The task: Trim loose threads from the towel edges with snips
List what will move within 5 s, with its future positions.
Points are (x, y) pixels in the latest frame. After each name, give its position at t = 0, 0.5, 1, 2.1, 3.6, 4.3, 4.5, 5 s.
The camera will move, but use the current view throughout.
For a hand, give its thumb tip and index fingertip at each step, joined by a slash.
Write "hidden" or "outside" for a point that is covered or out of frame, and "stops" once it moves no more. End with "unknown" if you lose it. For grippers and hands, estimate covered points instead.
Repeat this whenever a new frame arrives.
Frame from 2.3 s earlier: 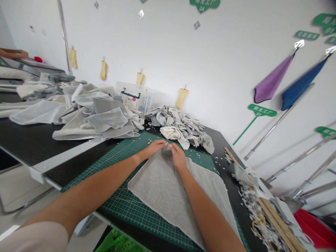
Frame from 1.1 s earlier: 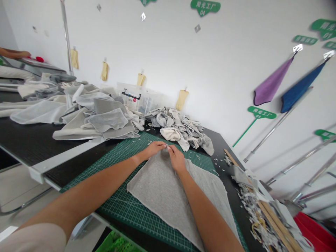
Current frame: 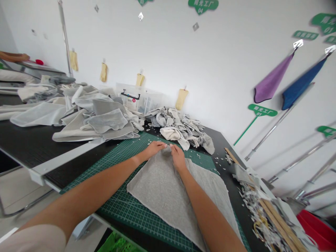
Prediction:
grey towel: (176, 197) (177, 197) (177, 197) (195, 172) (172, 193) (169, 196) stops
blue-handled thread snips: hidden hidden (177, 143) (233, 124) (217, 161) (181, 150) (179, 151) (177, 152)
left hand: (168, 146)/(168, 149) (168, 146)/(168, 148) (167, 145)/(166, 149) (164, 145)/(162, 147) (166, 147)/(166, 145) (171, 147)/(171, 149) stops
right hand: (172, 145)/(171, 152) (171, 146)/(170, 152) (176, 143)/(172, 148) (222, 123)/(221, 125) (213, 161)/(211, 163) (178, 147)/(177, 152) (178, 149)/(177, 154) (176, 150)/(175, 154)

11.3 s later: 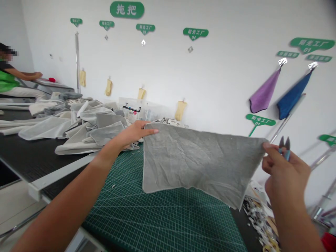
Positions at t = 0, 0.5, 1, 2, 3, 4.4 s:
grey towel: (198, 162) (200, 195) (180, 211) (177, 217) stops
blue-handled thread snips: (285, 149) hidden hidden (170, 166) stops
left hand: (159, 132)/(160, 131) (160, 133)/(160, 134) (158, 162)/(157, 161) (164, 163)/(164, 165) stops

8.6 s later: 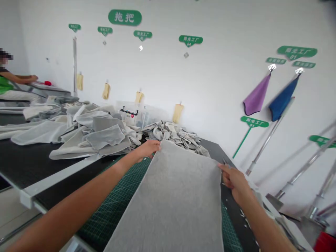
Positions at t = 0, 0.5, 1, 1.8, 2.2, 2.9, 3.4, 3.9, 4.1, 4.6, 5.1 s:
grey towel: (173, 203) (168, 219) (167, 222) (167, 221) (168, 220) (162, 220) (161, 223) (161, 224) (161, 225) (160, 227) (160, 228)
blue-handled thread snips: (226, 165) (217, 175) (210, 183) (209, 185) (211, 184) (175, 166) (172, 170) stops
left hand: (162, 149)/(164, 150) (158, 168)/(158, 165) (158, 164)/(156, 164) (158, 165)/(160, 163) (159, 164)/(162, 163) (164, 163)/(166, 165) (166, 165)/(167, 167) (166, 167)/(167, 169) stops

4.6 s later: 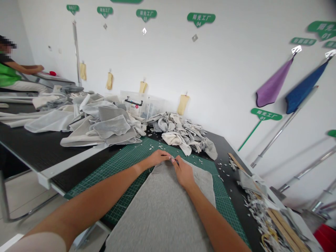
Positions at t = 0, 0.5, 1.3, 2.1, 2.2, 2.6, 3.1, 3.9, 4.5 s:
blue-handled thread snips: (176, 161) (175, 161) (175, 162) (175, 162) (175, 161) (183, 159) (180, 160) stops
left hand: (172, 158)/(173, 159) (171, 159)/(171, 160) (170, 159)/(172, 160) (170, 159)/(172, 160) (171, 159)/(172, 160) (171, 157)/(171, 159) (172, 155)/(174, 155) (174, 140)/(183, 145) (179, 148)/(180, 154)

